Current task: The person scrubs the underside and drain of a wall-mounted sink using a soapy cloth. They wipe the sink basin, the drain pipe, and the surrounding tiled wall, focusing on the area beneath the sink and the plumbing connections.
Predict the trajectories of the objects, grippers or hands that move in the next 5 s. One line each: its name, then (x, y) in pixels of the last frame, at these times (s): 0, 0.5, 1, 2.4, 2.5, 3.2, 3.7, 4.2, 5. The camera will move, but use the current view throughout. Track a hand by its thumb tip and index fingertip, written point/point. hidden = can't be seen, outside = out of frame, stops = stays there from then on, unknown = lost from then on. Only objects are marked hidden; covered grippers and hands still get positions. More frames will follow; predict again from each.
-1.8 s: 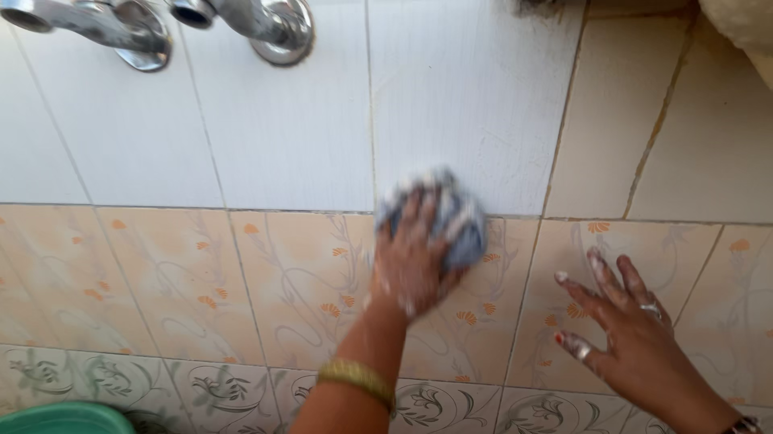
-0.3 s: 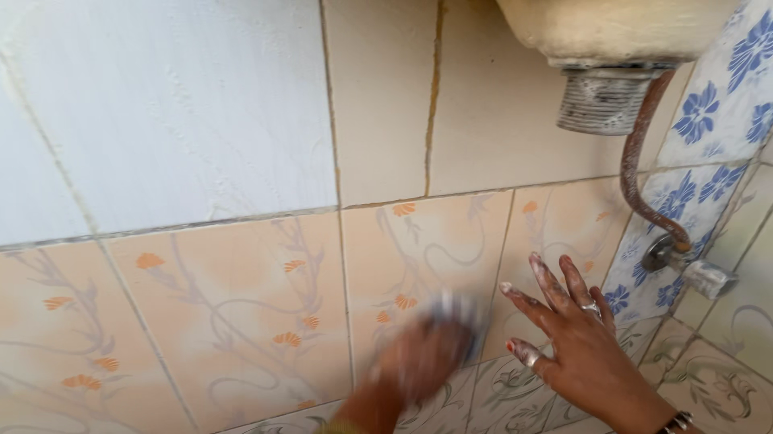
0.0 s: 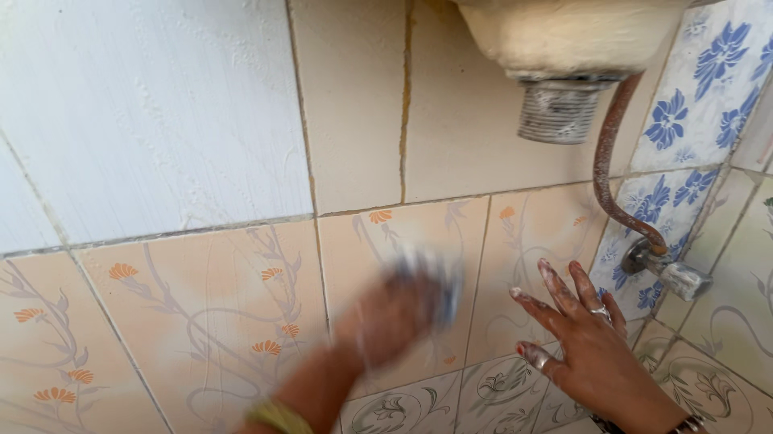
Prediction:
blue-grey soapy cloth: (425, 285) (462, 368) (466, 238) (565, 277) (539, 339) (585, 298) (569, 186) (483, 363) (500, 236)
left hand: (424, 324)/(454, 302) (473, 392)/(503, 374) (472, 289)/(503, 250) (564, 316)/(583, 294) (537, 372)/(550, 356) (580, 332)/(610, 303) (576, 232)/(586, 198) (475, 382)/(483, 375) (520, 280)/(526, 262)
right hand: (520, 350)/(512, 293) (597, 329)/(581, 307) (594, 319)/(591, 304) (616, 324)/(645, 262) (624, 325)/(657, 264) (660, 338)/(691, 269) (722, 319)/(763, 261) (688, 336)/(705, 277) outside/(745, 254)

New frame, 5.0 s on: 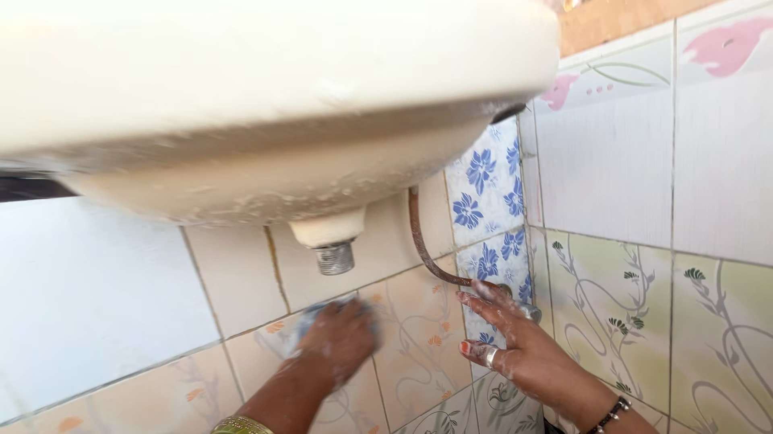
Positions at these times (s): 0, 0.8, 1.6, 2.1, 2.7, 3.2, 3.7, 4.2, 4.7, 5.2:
blue-grey soapy cloth: (338, 319) (564, 251) (558, 40) (570, 62) (573, 35) (591, 37) (584, 55) (575, 65) (527, 110) hidden
left hand: (354, 346)/(362, 332) (535, 281)/(533, 237) outside outside outside outside outside outside (528, 22)/outside (533, 39)/outside
right hand: (459, 345)/(462, 298) (568, 216)/(537, 208) (570, 19)/outside (585, 23)/(582, 1) (587, 5)/outside outside (598, 9)/outside (600, 21)/outside (549, 60)/(502, 50) (509, 119)/(470, 100)

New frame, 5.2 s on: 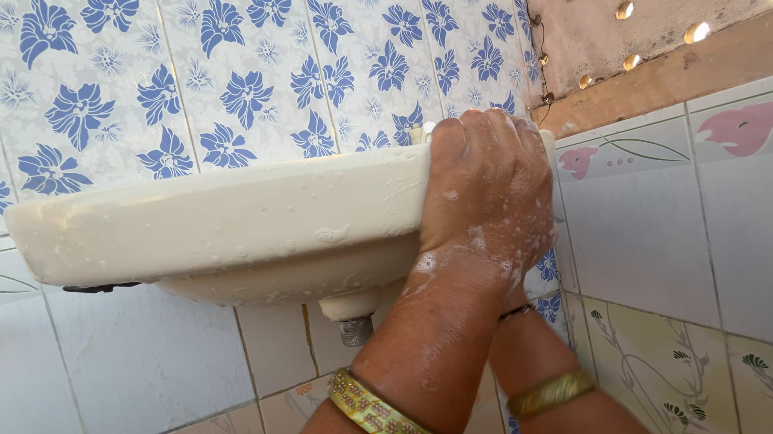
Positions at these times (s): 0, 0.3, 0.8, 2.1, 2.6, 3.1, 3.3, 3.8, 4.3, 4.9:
blue-grey soapy cloth: hidden hidden hidden (441, 282) (461, 271) (474, 262) (422, 290) (425, 285) (436, 274) (430, 286)
left hand: (520, 187)/(502, 155) (541, 170)/(510, 154) (536, 169)/(504, 135) (375, 351)/(382, 332) (374, 351)/(381, 334) (374, 359)/(381, 332) (371, 360)/(381, 330) (369, 362)/(383, 332) (362, 356)/(380, 332) (365, 360)/(379, 337)
right hand: (524, 218)/(488, 201) (543, 209)/(504, 195) (514, 228)/(478, 220) (452, 242)/(424, 228) (469, 240)/(437, 229) (486, 240)/(450, 223) (434, 262)/(410, 249) (444, 257)/(415, 241) (452, 248)/(422, 234) (448, 257)/(416, 242)

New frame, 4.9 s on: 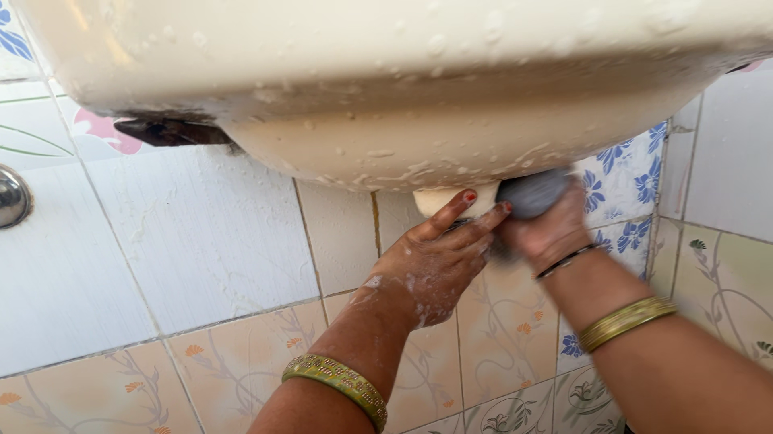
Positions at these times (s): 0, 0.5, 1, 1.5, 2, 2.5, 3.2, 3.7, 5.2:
blue-grey soapy cloth: (531, 195) (580, 170) (630, 232) (633, 270) (636, 256) (611, 233) (534, 268) (556, 345) (581, 327)
left hand: (454, 276)/(469, 250) (456, 279)/(482, 246) (580, 326)/(534, 267) (623, 257)/(563, 234) (686, 314)/(725, 251) (502, 281)/(521, 237) (439, 278)/(438, 260) (530, 330)/(521, 314) (476, 234)/(462, 236)
right hand: (567, 159)/(521, 136) (639, 126)/(588, 104) (709, 184)/(647, 158) (696, 235)/(652, 231) (703, 276)/(628, 268) (663, 196)/(627, 193) (541, 267)/(520, 248) (597, 286)/(539, 296) (617, 308)/(591, 285)

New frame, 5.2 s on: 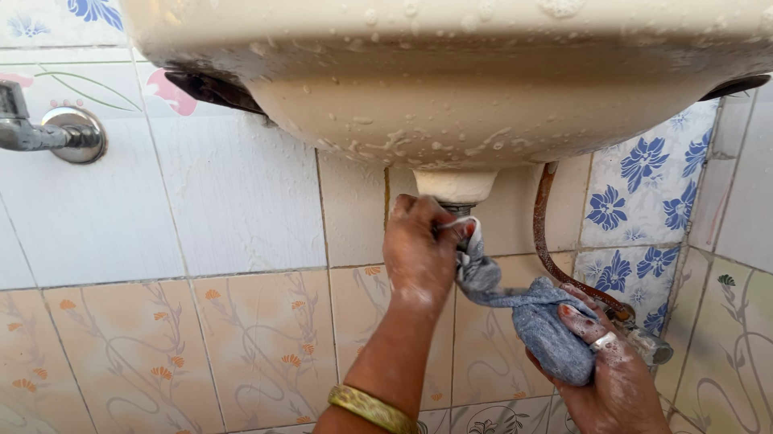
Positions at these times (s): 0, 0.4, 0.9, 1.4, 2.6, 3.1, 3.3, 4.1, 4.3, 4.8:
blue-grey soapy cloth: (539, 318) (539, 318) (510, 305) (515, 312) (527, 316) (524, 321) (528, 312) (538, 342) (536, 342) (481, 250)
left hand: (454, 220)/(440, 220) (459, 217)/(442, 217) (452, 211)/(437, 212) (459, 220)/(445, 219) (435, 205)/(424, 209) (482, 224)/(468, 223) (441, 214)/(430, 213) (502, 263)/(500, 260) (557, 296)/(548, 304) (456, 259)/(450, 251)
right hand: (577, 307)/(563, 286) (577, 310)/(562, 287) (548, 316)/(540, 279) (542, 317)/(532, 284) (558, 318)/(548, 288) (556, 315)/(545, 286) (565, 316)/(551, 286) (551, 328)/(544, 293) (539, 328)/(527, 301) (490, 216)/(485, 212)

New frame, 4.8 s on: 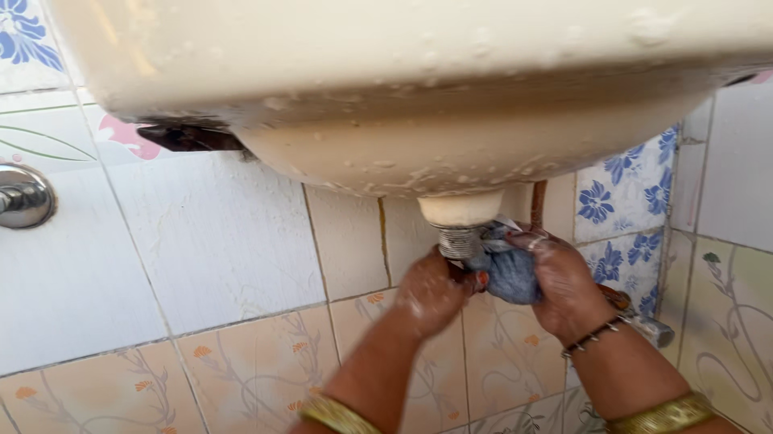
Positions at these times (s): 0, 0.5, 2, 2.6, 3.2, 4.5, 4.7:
blue-grey soapy cloth: (507, 265) (493, 256) (465, 271) (463, 272) (454, 272) (462, 265) (455, 261)
left hand: (481, 278)/(470, 269) (337, 266)/(367, 199) (336, 295)/(363, 210) (336, 295)/(363, 215) stops
right hand: (514, 229)/(504, 223) (499, 210)/(491, 214) (448, 245)/(451, 239) (444, 245)/(460, 228) (441, 247)/(445, 225) (449, 241)/(446, 239) (470, 238)/(447, 232)

